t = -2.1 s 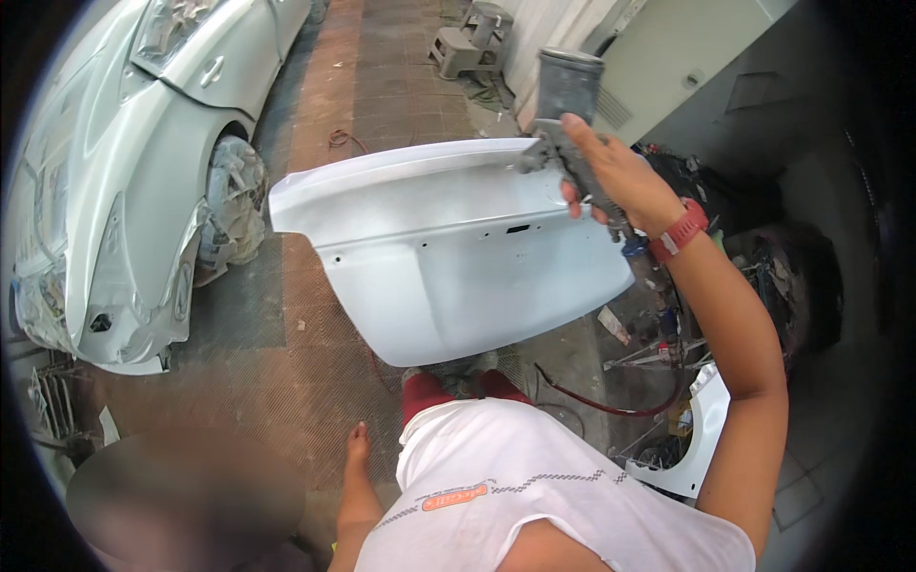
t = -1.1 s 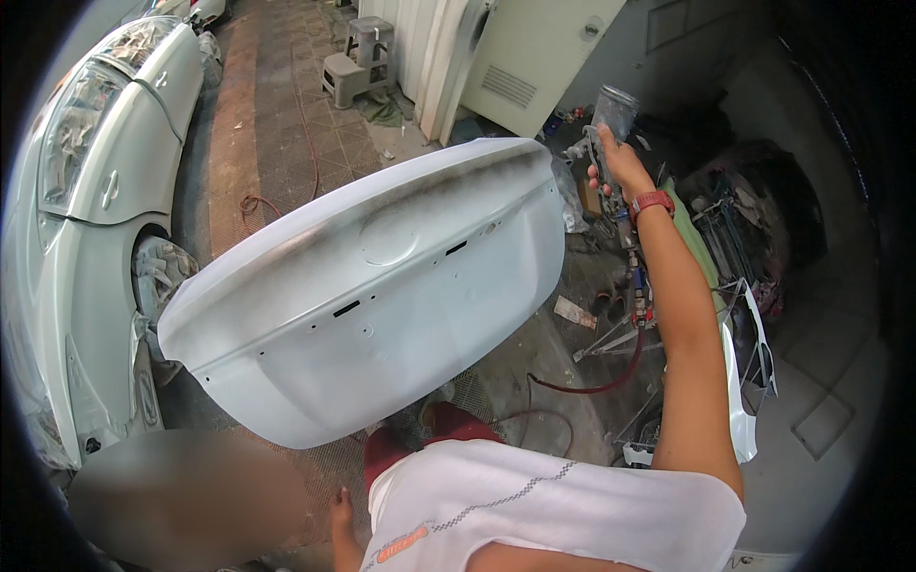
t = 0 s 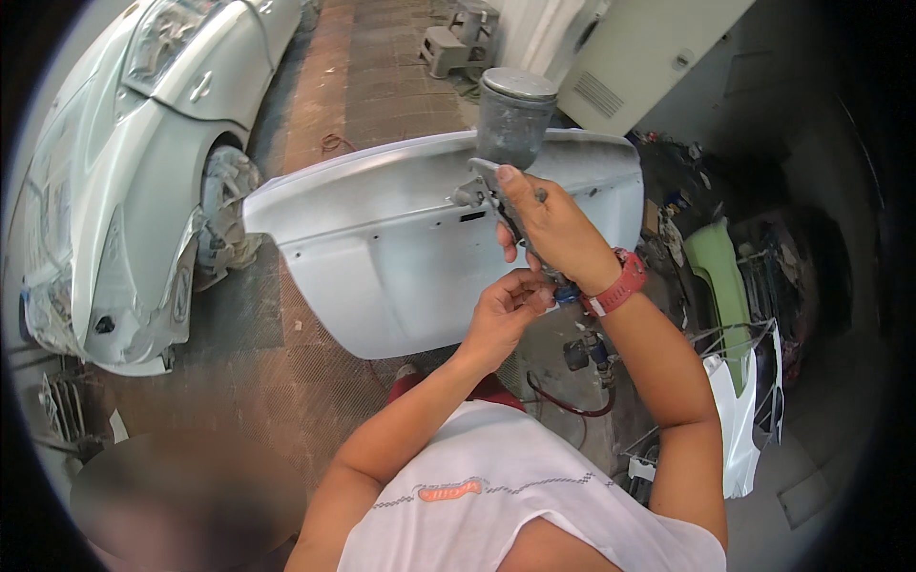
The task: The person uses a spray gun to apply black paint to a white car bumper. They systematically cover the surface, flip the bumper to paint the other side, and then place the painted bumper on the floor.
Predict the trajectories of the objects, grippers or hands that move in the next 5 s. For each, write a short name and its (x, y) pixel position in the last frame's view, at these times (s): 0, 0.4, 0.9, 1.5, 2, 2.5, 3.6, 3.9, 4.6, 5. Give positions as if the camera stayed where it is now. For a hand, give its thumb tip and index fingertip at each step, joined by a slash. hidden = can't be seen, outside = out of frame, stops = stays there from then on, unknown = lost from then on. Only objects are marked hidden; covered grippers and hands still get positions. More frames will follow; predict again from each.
gravity-feed paint spray gun: (498, 179) (335, 217) (541, 193) (677, 186) (701, 209) (676, 252) (671, 294) (671, 302) (647, 318) (673, 294)
left hand: (544, 291)/(550, 279) (434, 307)/(438, 296) (574, 303)/(575, 296) (447, 408)/(449, 404) (395, 448)/(384, 459) (427, 412)/(406, 418) (439, 412)/(415, 417) (434, 422)/(406, 424) (434, 411)/(411, 414) (444, 416)/(409, 421)
right hand: (500, 167)/(496, 212) (321, 213)/(345, 251) (542, 185)/(530, 224) (683, 179)/(663, 201) (701, 198)/(687, 204) (685, 255)/(661, 259) (673, 300)/(655, 298) (668, 311)/(659, 302) (645, 329)/(637, 318) (678, 294)/(658, 296)

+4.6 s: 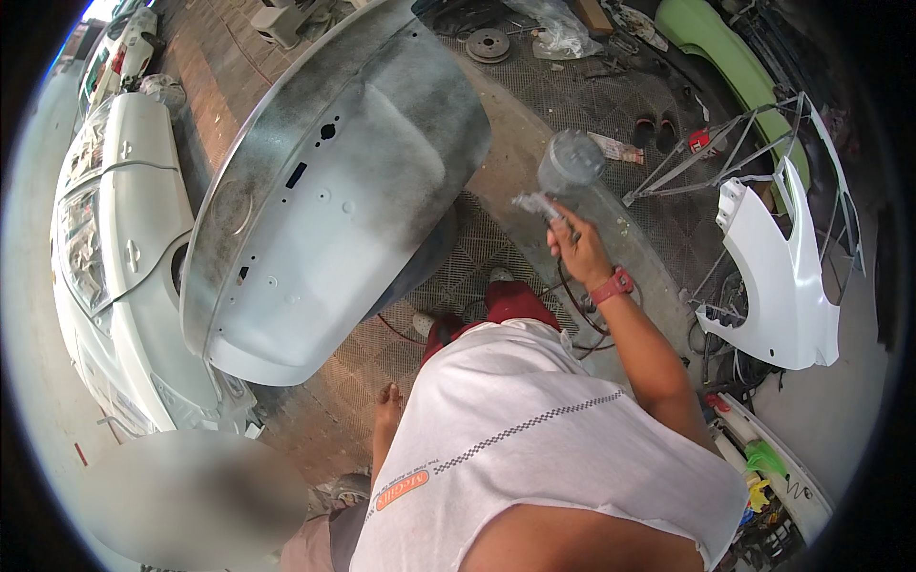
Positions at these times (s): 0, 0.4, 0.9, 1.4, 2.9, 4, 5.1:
gravity-feed paint spray gun: (554, 197) (580, 141) (513, 15) (579, 106) (506, 244) (438, 205) (421, 160)
left hand: (395, 383)/(391, 386) (398, 388)/(391, 393) (400, 389)/(395, 392) (412, 393)/(411, 396) (399, 398)/(400, 398) (406, 407)/(408, 406) (413, 407)/(416, 407)
right hand: (550, 222)/(542, 203) (580, 143)/(563, 152) outside/(505, 11) (587, 88)/(568, 116) (499, 268)/(498, 251) (431, 228)/(457, 231) (407, 188)/(440, 176)

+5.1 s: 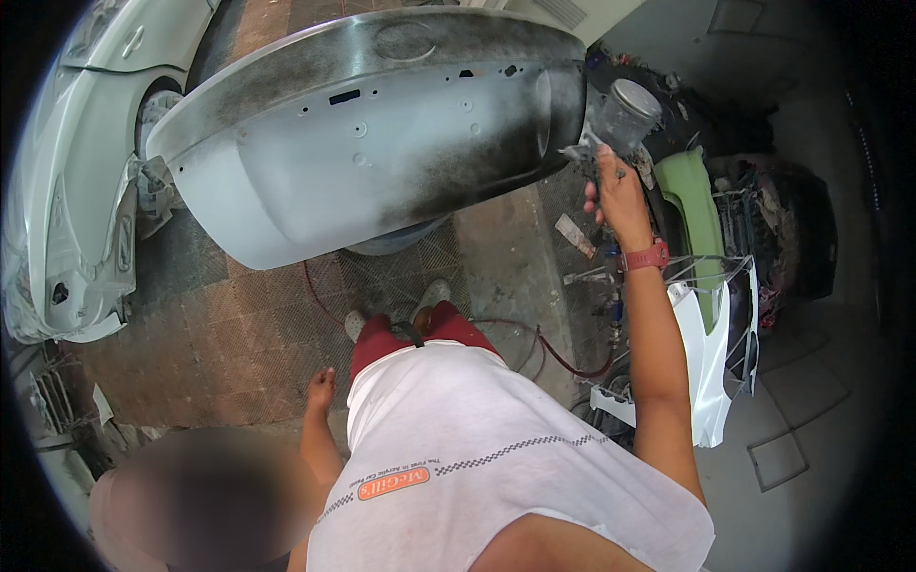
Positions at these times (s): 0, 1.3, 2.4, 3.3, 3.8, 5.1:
gravity-feed paint spray gun: (604, 140) (555, 110) (642, 121) (628, 169) (635, 185) (607, 165)
left hand: (332, 369)/(327, 372) (328, 364)/(324, 368) (342, 371)/(337, 378) (351, 349)/(338, 358) (354, 340)/(342, 349) (357, 354)/(346, 361)
right hand: (600, 147)/(587, 157) (574, 101)/(549, 134) (647, 117)/(629, 136) (637, 174)/(614, 186) (634, 188)/(615, 195) (604, 176)/(587, 170)

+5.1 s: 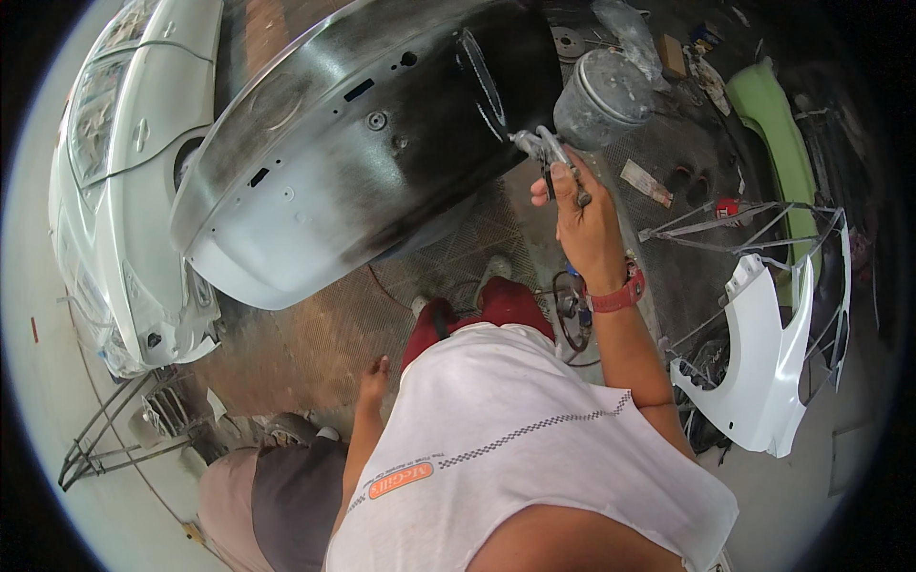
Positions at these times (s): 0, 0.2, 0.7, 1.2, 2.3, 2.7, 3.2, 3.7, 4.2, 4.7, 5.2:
gravity-feed paint spray gun: (561, 143) (501, 154) (534, 125) (358, 340) (246, 368) (194, 326) (203, 329) (218, 329) (264, 308) (252, 332) (199, 302)
left hand: (387, 358)/(384, 362) (387, 368)/(384, 371) (383, 375)/(380, 375) (367, 385)/(369, 383) (313, 413)/(323, 414) (281, 397)/(291, 397) (234, 354)/(244, 355) (213, 313)/(224, 309) (207, 268)/(213, 269) (222, 204)/(227, 203) (231, 133)/(234, 134)
right hand: (547, 167)/(539, 154) (500, 179)/(490, 164) (532, 144)/(519, 130) (363, 374)/(359, 335) (254, 395)/(253, 364) (199, 346)/(196, 325) (202, 346)/(207, 326) (208, 342)/(224, 328) (250, 312)/(267, 305) (242, 316)/(256, 327) (201, 284)/(208, 294)

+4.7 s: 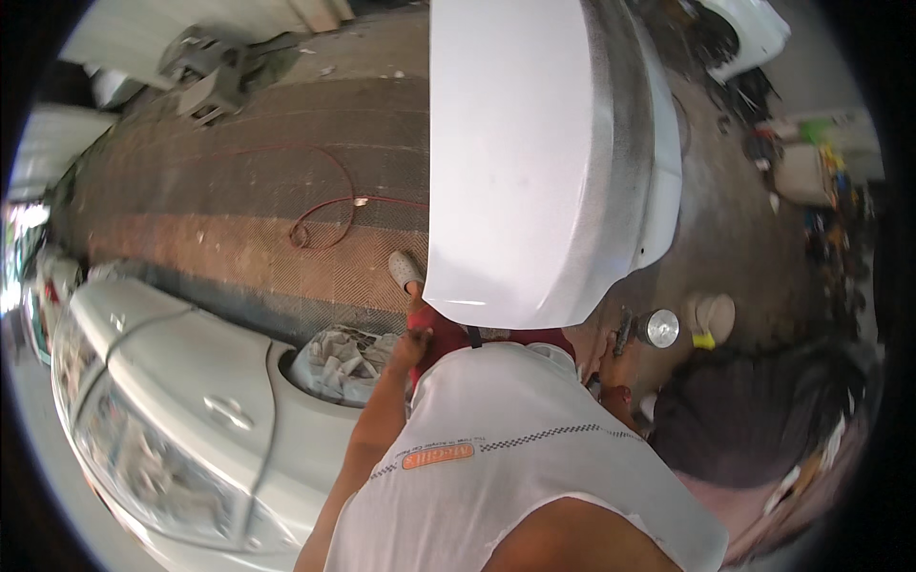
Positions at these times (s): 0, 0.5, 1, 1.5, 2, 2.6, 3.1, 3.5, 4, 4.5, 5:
gravity-feed paint spray gun: (634, 330) (568, 399) (485, 413) (356, 386) (359, 389) (635, 199) outside outside (623, 295) (518, 422) outside
left hand: (430, 332)/(426, 331) (330, 288)/(328, 292) (327, 228)/(325, 227) (322, 136)/(324, 135) (317, 133)/(318, 134) (339, 59)/(338, 66) (354, 25)/(350, 32) (349, 47)/(349, 56) (355, 29)/(353, 36) (377, 63)/(390, 72) (446, 28)/(447, 61)
right hand: (610, 339)/(625, 329) (549, 385)/(556, 386) (466, 395)/(480, 406) (341, 361)/(363, 381) (315, 372)/(380, 359) (685, 166)/(612, 208) outside outside (669, 268)/(609, 277) (552, 412)/(514, 386) outside/(555, 15)

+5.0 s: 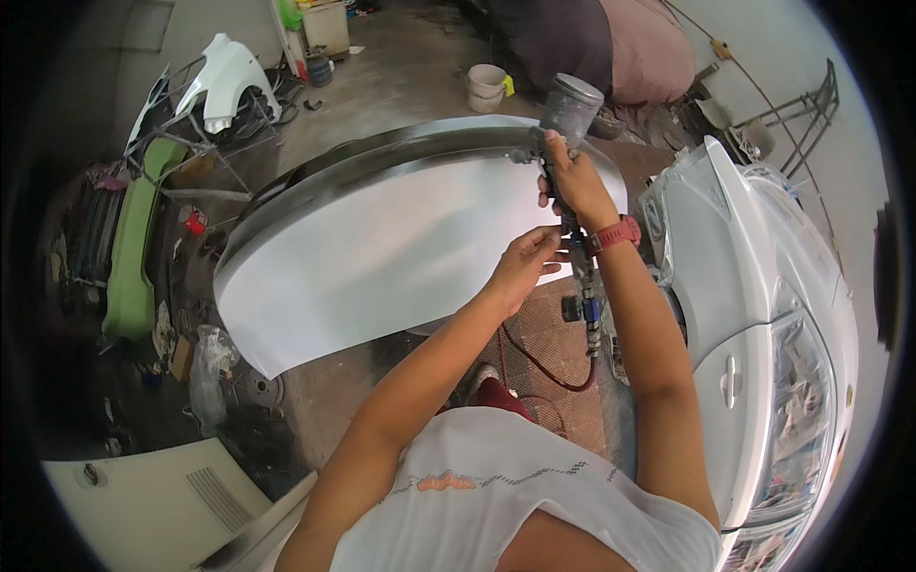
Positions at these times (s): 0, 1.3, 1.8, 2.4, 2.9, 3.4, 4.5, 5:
gravity-feed paint spray gun: (551, 146) (302, 224) (570, 157) (672, 188) (614, 204) (346, 250) (508, 236) (626, 215)
left hand: (554, 236)/(566, 236) (359, 304)/(371, 294) (398, 386)/(395, 382) (365, 447)/(367, 452) (353, 442)/(356, 445) (341, 443)/(345, 445) (330, 438)/(336, 441) (364, 431)/(369, 433)
right hand: (548, 131)/(541, 165) (282, 236)/(313, 250) (566, 150)/(562, 184) (672, 180)/(659, 202) (613, 206)/(598, 227) (334, 270)/(347, 257) (498, 251)/(499, 249) (626, 221)/(614, 236)

